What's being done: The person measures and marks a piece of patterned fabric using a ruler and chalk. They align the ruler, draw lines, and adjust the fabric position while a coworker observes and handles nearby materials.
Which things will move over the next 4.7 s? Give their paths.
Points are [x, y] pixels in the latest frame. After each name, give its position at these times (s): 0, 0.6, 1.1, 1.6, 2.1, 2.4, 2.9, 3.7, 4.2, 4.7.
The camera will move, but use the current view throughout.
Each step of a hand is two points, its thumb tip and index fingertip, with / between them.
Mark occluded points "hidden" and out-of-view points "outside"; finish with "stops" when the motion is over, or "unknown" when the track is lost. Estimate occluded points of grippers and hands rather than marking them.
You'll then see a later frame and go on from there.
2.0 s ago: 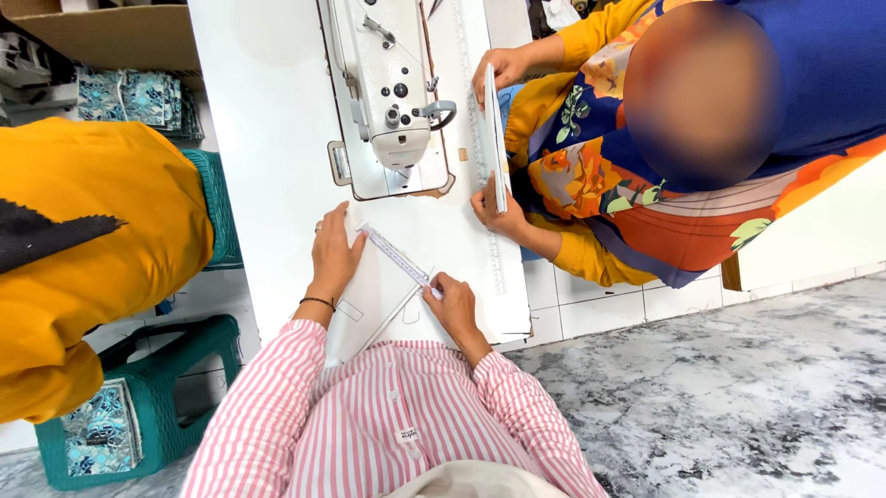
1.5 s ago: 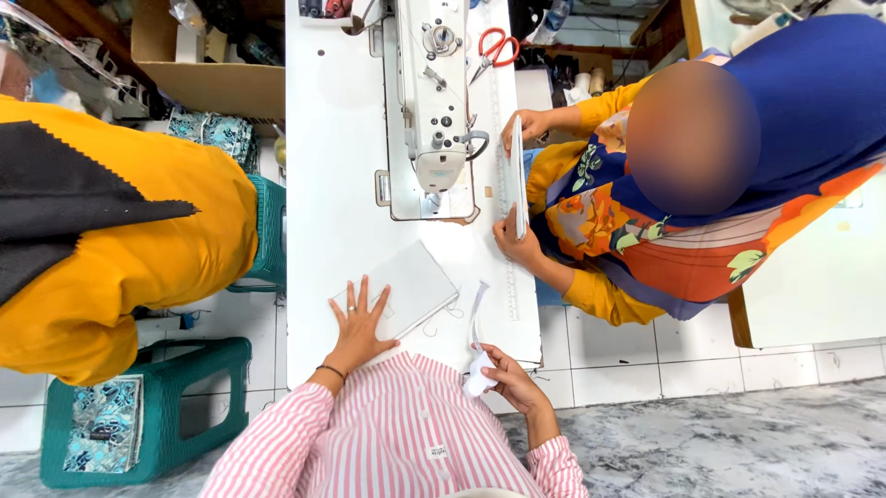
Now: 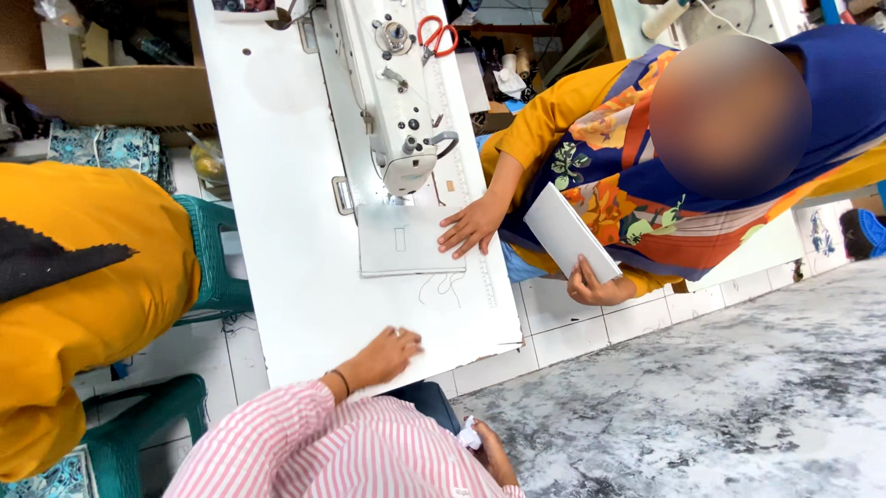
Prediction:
white measuring tape: [469, 436] [548, 410] [627, 402] hidden hidden hidden hidden hidden hidden hidden
left hand: [407, 364]/[422, 350] [444, 325]/[443, 294] [484, 333]/[484, 329] [419, 253]/[418, 246] [486, 311]/[470, 291] [463, 314]/[428, 296] [479, 309]/[441, 290] [532, 297]/[507, 267] [527, 298]/[502, 268] [404, 259]/[406, 247]
right hand: [470, 416]/[461, 409] [549, 392]/[540, 388] [609, 374]/[605, 377] [586, 388]/[587, 392] [574, 380]/[574, 382] [575, 371]/[575, 373] [553, 229]/[553, 228] [565, 277]/[562, 274] [581, 373]/[574, 376] [575, 369]/[568, 370]

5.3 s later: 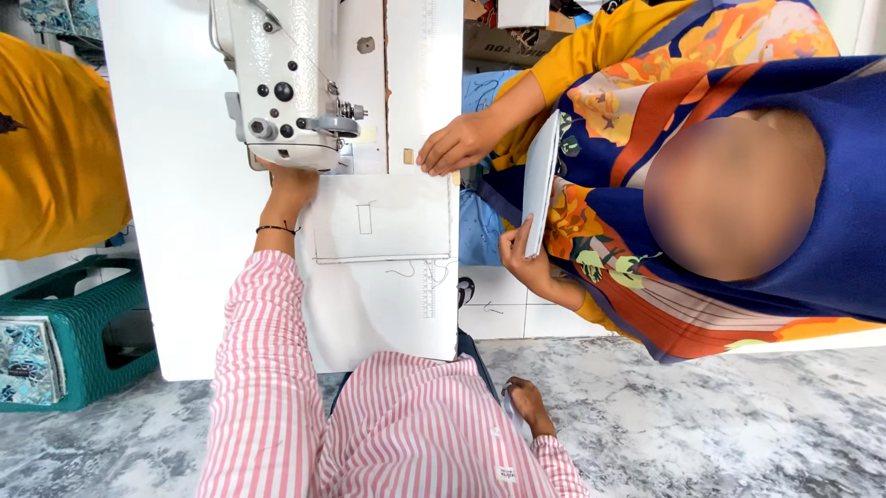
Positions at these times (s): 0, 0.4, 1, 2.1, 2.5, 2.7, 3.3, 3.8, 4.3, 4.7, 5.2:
white measuring tape: [514, 412] [512, 411] [516, 407] [516, 405] [516, 406] [517, 406] [516, 400] [515, 395] stops
left hand: [310, 157]/[292, 125] [308, 154]/[305, 128] [297, 176]/[275, 142] [385, 287]/[334, 262] [385, 286]/[334, 262] [385, 285]/[334, 262] [390, 287]/[335, 262] [378, 282]/[323, 261] stops

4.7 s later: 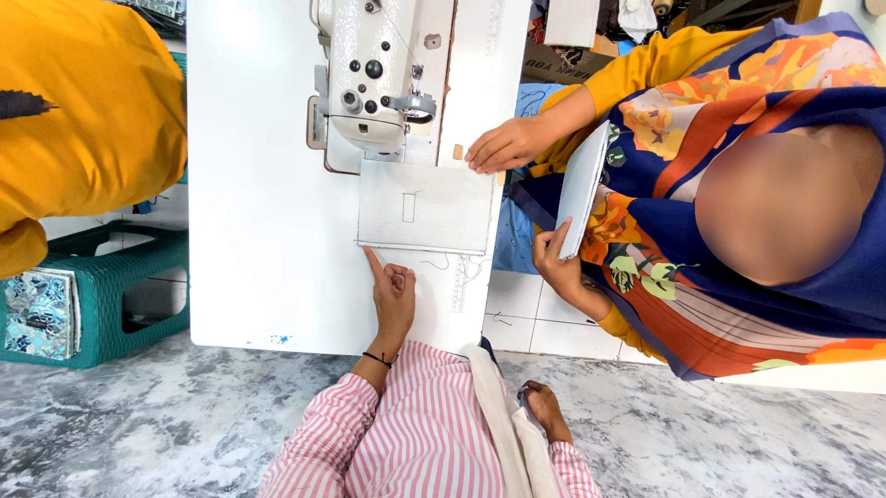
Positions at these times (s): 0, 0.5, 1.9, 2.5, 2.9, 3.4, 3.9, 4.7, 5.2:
left hand: [410, 273]/[361, 246] [412, 274]/[361, 247] [356, 144]/[334, 111] [351, 155]/[347, 134] [400, 276]/[390, 245] [414, 221]/[395, 184] [428, 162]/[390, 127] [415, 262]/[363, 234] [496, 297]/[471, 251]

